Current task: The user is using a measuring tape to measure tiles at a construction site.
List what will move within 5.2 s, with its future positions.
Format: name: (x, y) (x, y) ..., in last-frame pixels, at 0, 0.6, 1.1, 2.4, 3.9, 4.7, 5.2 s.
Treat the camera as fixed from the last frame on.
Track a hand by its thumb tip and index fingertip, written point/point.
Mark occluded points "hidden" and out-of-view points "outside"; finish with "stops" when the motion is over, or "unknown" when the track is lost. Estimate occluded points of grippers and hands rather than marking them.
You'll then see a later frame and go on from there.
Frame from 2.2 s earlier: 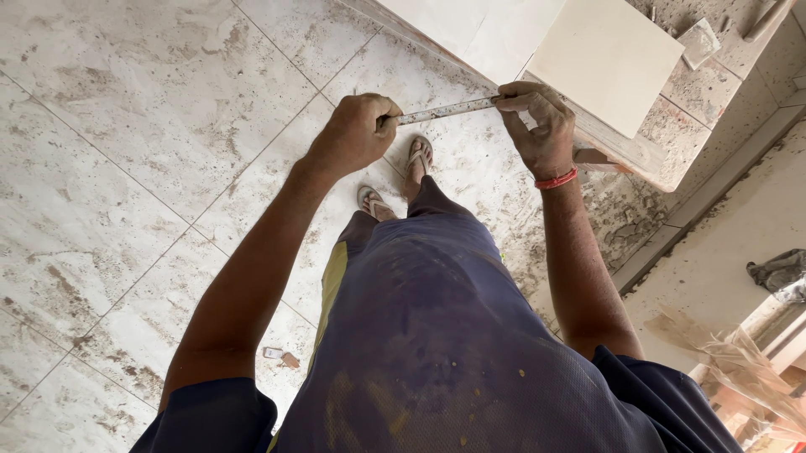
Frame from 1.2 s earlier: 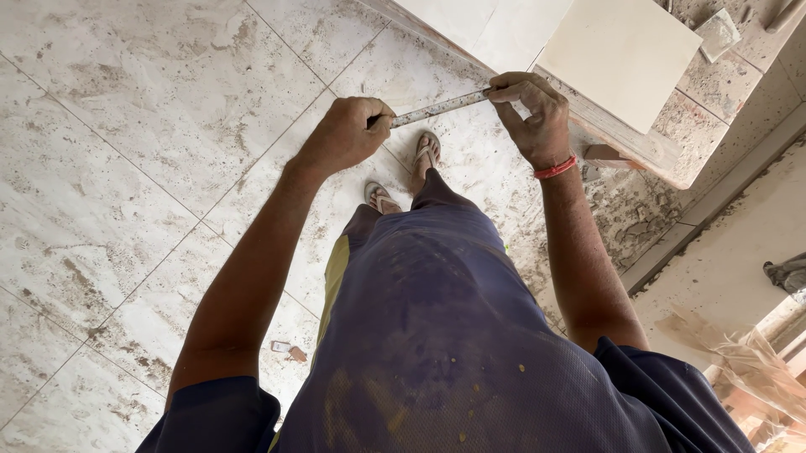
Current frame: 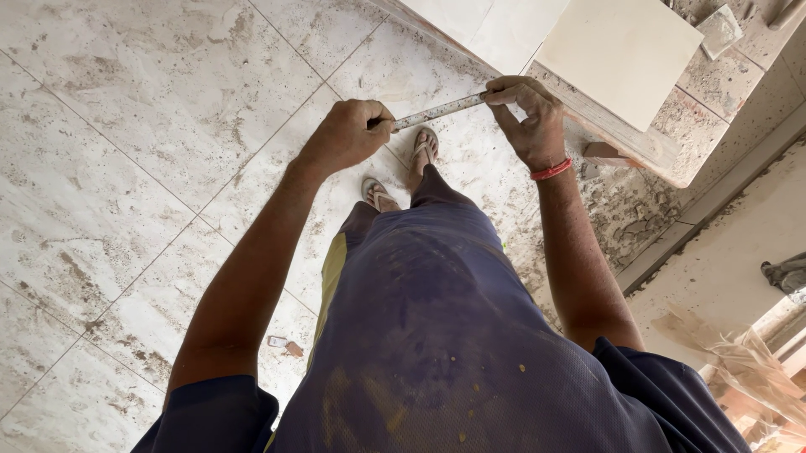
measuring tape: (431, 113) (436, 117) (435, 123) (537, 52) (531, 9) outside outside
left hand: (389, 127)/(390, 128) (397, 126)/(396, 132) (399, 134)/(398, 139) (506, 73)/(501, 79) (505, 33)/(500, 33) outside outside
right hand: (489, 99)/(491, 101) (493, 105)/(496, 106) (492, 111)/(494, 110) (631, 73)/(630, 74) (632, 61)/(628, 61) outside outside

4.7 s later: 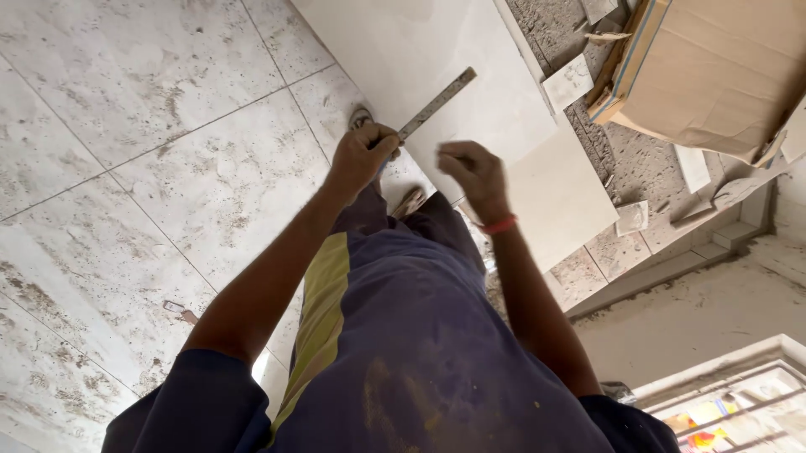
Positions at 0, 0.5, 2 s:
measuring tape: (426, 112) (431, 102) outside
left hand: (396, 140)/(399, 143) (404, 124)/(408, 128) outside
right hand: (445, 158)/(444, 154) (422, 127)/(420, 132) outside

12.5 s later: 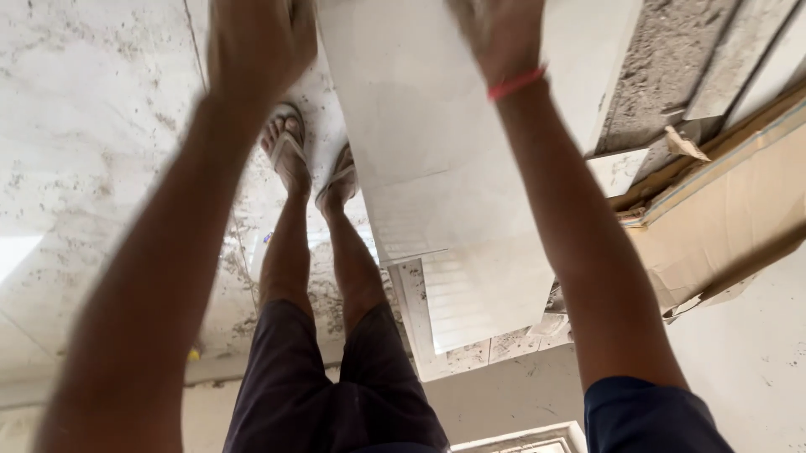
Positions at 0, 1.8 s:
left hand: (305, 6)/(296, 36) (332, 116)/(338, 130)

